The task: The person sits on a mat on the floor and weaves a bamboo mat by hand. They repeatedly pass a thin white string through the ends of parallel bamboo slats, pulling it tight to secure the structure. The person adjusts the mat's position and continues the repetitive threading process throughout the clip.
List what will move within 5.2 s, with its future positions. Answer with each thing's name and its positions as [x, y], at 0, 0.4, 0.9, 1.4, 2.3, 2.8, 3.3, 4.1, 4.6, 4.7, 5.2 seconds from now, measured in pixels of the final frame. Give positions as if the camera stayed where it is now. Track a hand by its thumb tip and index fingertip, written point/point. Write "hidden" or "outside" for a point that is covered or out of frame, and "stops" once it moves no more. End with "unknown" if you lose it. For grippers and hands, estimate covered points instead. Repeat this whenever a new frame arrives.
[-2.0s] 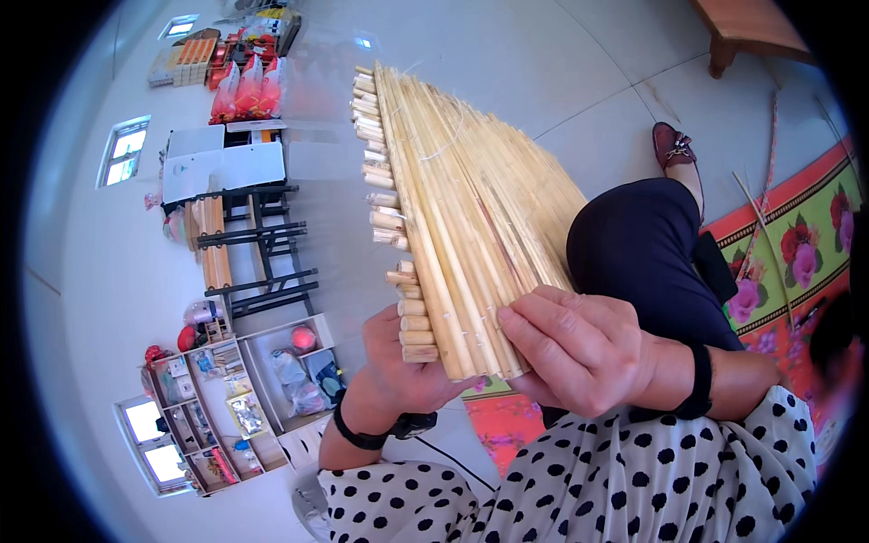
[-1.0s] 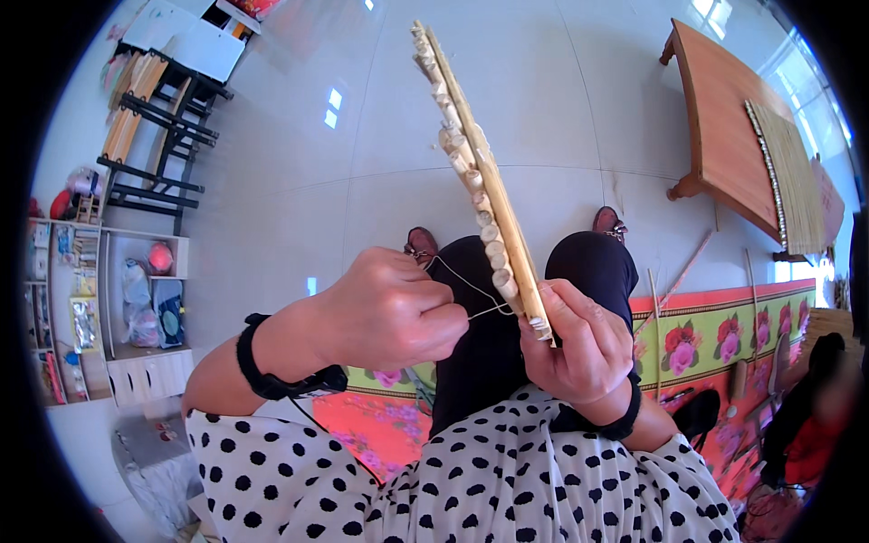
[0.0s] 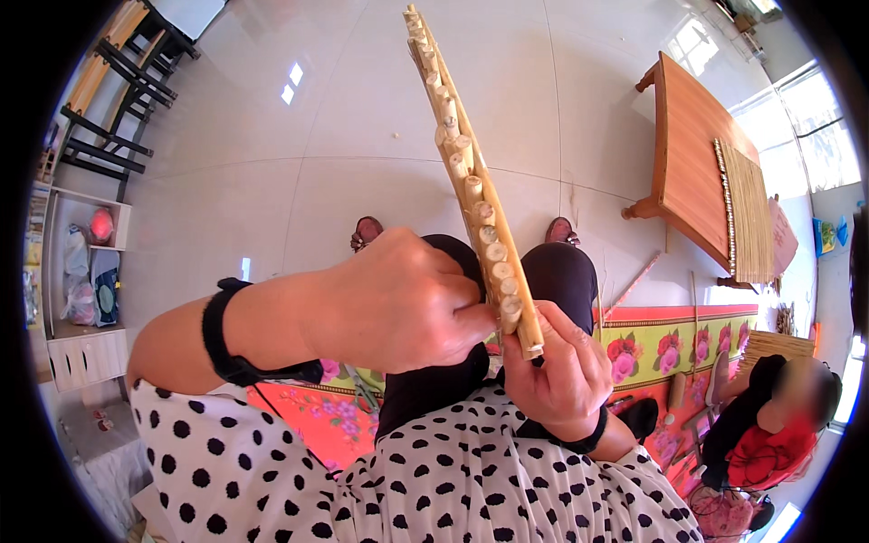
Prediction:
bamboo slat mat: [478, 197] [459, 191] [475, 194] [515, 195] [522, 188] [521, 190] [521, 190] [484, 188] [487, 195] [489, 195] [497, 192]
white string with needle: [467, 304] [439, 298] [496, 327] [500, 290] [422, 256] [424, 256] [448, 263] [450, 304] hidden hidden hidden
left hand: [457, 324]/[450, 319] [411, 333]/[403, 331] [442, 320]/[431, 322] [451, 305]/[474, 283] [506, 320]/[527, 298] [507, 323]/[525, 299] [503, 325]/[523, 303] [434, 323]/[442, 316] [379, 352]/[369, 340] [384, 353]/[374, 341] [408, 343]/[390, 337]
right hand: [511, 325]/[531, 307] [499, 332]/[516, 308] [509, 329]/[525, 311] [551, 300]/[582, 290] [577, 307]/[592, 287] [572, 306]/[589, 290] [570, 308]/[588, 291] [489, 316]/[520, 286] [469, 354]/[507, 278] [467, 351]/[508, 271] [472, 339]/[513, 263]

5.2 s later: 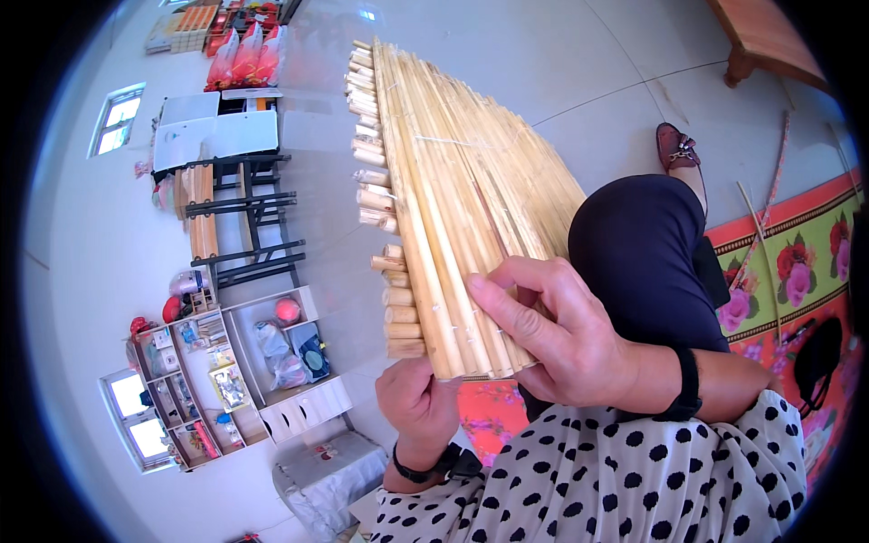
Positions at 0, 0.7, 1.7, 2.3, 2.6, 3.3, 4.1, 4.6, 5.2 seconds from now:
bamboo slat mat: [459, 206] [451, 207] [464, 213] [467, 217] [460, 208] [514, 188] [531, 162] [523, 165] [523, 165]
left hand: [463, 356]/[450, 354] [446, 349]/[442, 319] [424, 347]/[409, 314] [468, 347]/[458, 303] [492, 333]/[489, 331] [478, 332]/[475, 320] [525, 331]/[515, 302] stops
right hand: [513, 343]/[475, 282] [500, 349]/[465, 288] [490, 364]/[456, 301] [507, 358]/[489, 304] [532, 342]/[534, 299] [587, 279]/[611, 253] [623, 285]/[650, 246] [616, 287]/[636, 248] [613, 288]/[637, 249]

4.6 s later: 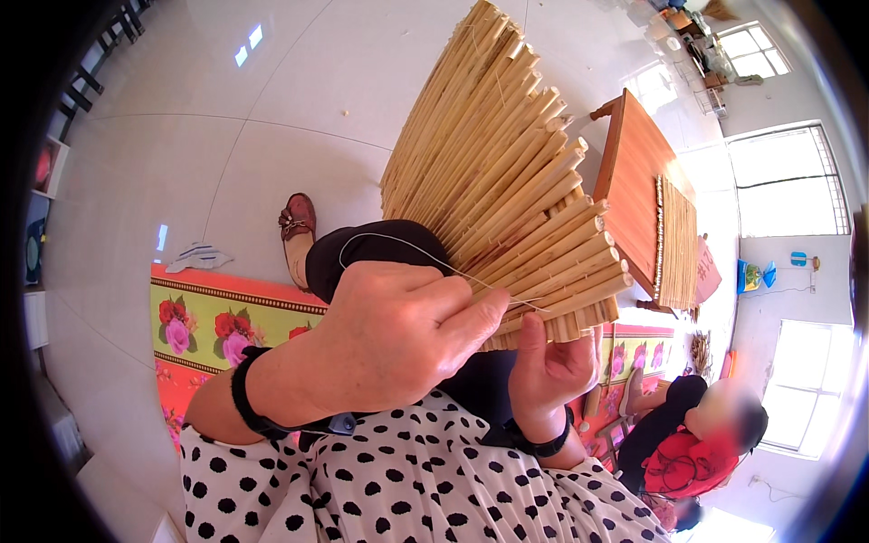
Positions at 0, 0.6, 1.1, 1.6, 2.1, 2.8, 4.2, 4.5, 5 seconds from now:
bamboo slat mat: [497, 190] [498, 190] [499, 191] [500, 191] [499, 192] [499, 193] [466, 181] [478, 181] [480, 181]
right hand: [517, 314]/[551, 292] [514, 314]/[553, 293] [514, 314]/[551, 293] [511, 314]/[550, 293] [509, 313]/[553, 291] [508, 315]/[550, 288] [410, 347]/[485, 262] [421, 344]/[493, 260] [425, 348]/[493, 262]

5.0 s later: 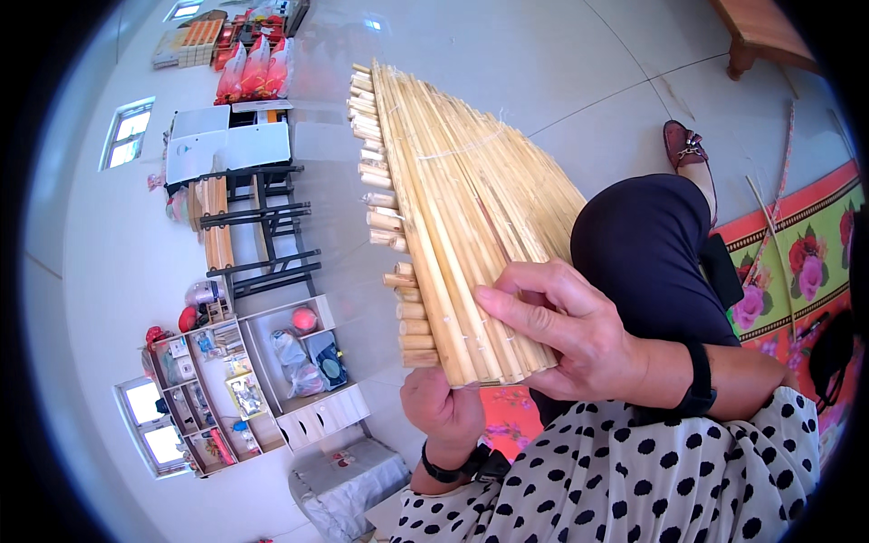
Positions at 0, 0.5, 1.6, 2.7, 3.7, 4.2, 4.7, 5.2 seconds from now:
bamboo slat mat: [462, 217] [467, 216] [466, 215] [472, 199] [458, 187] [450, 122] [456, 113] [466, 151]
left hand: [471, 363]/[459, 339] [467, 360]/[460, 338] [466, 359]/[460, 341] [434, 335]/[403, 288] [449, 298]/[332, 288] [518, 215]/[444, 176] [365, 134]/[362, 113] [362, 156]/[363, 143]
right hand: [514, 362]/[483, 294] [515, 360]/[483, 288] [522, 359]/[485, 283] [497, 341]/[460, 285] [491, 337]/[463, 279] [514, 247]/[484, 161] [592, 122]/[558, 59] [531, 113]/[465, 30]

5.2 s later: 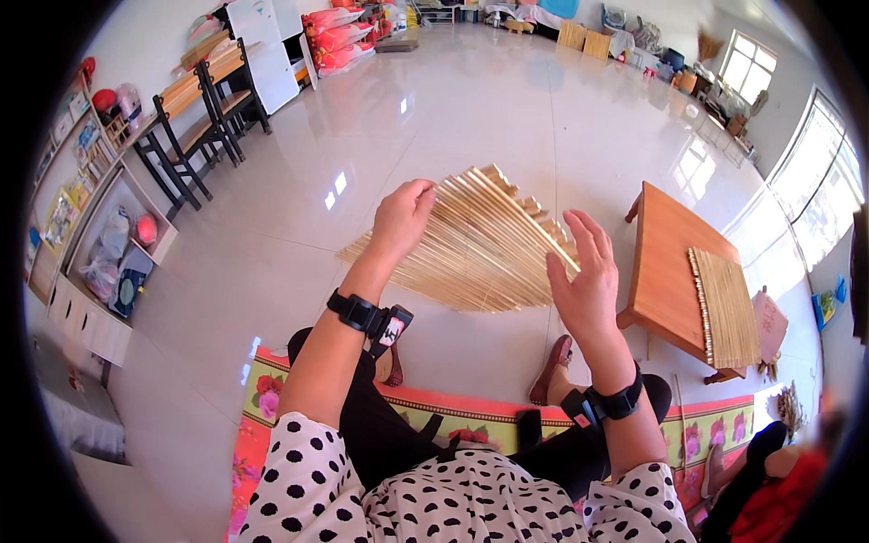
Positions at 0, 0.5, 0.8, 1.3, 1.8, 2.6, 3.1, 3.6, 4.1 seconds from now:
bamboo slat mat: [475, 247] [472, 277] [461, 309] [456, 291] [460, 268] [445, 285] [444, 291] [456, 285] [434, 280]
white string with needle: hidden hidden hidden hidden hidden hidden [389, 281] [428, 273] [472, 254]
left hand: [432, 193]/[432, 187] [438, 214]/[444, 208] [438, 225]/[444, 217] [459, 224]/[454, 213] [477, 219]/[472, 207] [430, 233]/[417, 256] [355, 331]/[338, 336] [393, 330]/[393, 307] [463, 267]/[449, 259]
right hand: [553, 256]/[569, 216] [481, 238]/[498, 231] [478, 256]/[496, 247] [480, 223]/[496, 218] [485, 217]/[504, 211] [445, 242]/[467, 237] [455, 244]/[475, 228] [490, 237]/[506, 225] [480, 254]/[494, 239]

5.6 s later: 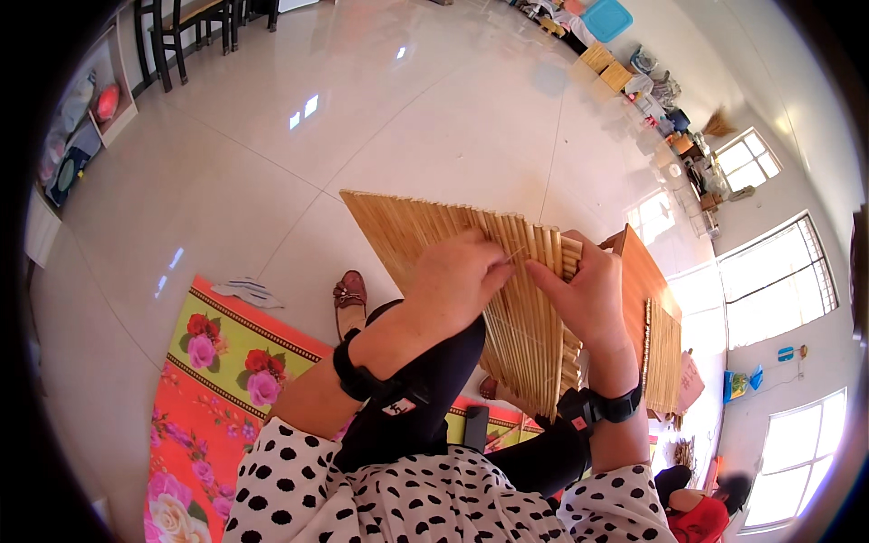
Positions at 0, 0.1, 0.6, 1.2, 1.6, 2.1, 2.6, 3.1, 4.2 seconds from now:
bamboo slat mat: [496, 292] [502, 295] [478, 274] [459, 259] [498, 276] [515, 288] stops
white string with needle: [515, 257] [524, 262] [490, 273] [435, 290] [483, 253] [441, 247] [422, 289] [420, 300] [459, 266]
left hand: [508, 270]/[498, 261] [515, 281]/[506, 279] [559, 273]/[537, 280] [554, 274]/[538, 276] [423, 287]/[417, 301] [288, 279]/[297, 299] [290, 343]/[301, 339] [290, 349]/[294, 351] [408, 375]/[405, 375]
right hand: [532, 262]/[546, 247] [537, 263]/[551, 248] [534, 266]/[548, 245] [529, 262]/[540, 243] [546, 232]/[559, 229] [574, 233]/[583, 232] [594, 227]/[602, 224] [591, 223]/[601, 221] [576, 239]/[587, 236]

